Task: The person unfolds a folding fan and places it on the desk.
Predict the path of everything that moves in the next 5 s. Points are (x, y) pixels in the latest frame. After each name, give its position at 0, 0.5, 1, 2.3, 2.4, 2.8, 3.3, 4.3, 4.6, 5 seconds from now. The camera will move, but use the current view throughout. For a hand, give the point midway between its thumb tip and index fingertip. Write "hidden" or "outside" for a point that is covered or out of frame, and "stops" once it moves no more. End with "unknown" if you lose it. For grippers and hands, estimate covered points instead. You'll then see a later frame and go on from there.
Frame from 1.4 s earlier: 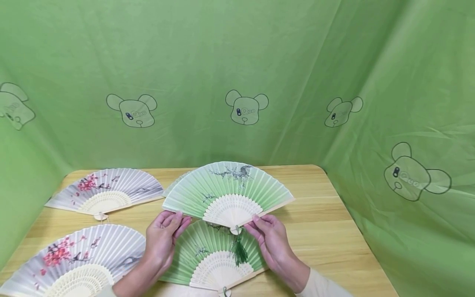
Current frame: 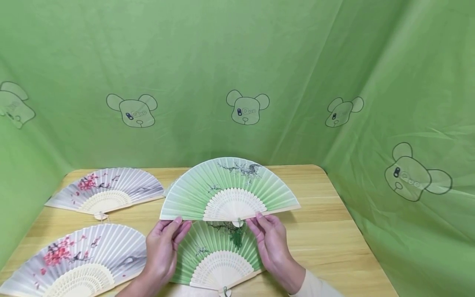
green folding fan with tassel: (231, 190) (232, 188) (235, 189) (277, 190) (279, 190) (293, 192) (300, 199) (304, 204) (306, 206) (307, 208)
left hand: (193, 215) (194, 213) (198, 210) (233, 202) (236, 203) (249, 203) (258, 207) (264, 211) stops
right hand: (270, 213) (272, 213) (281, 212) (322, 214) (325, 214) (336, 216) (342, 218) (347, 223) (348, 226) (350, 229)

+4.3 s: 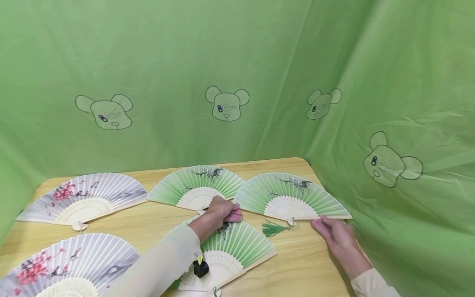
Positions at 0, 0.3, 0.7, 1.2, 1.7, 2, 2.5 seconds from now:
right hand: (331, 213) (332, 216) (334, 218) (333, 219) (331, 221) (328, 224) unknown

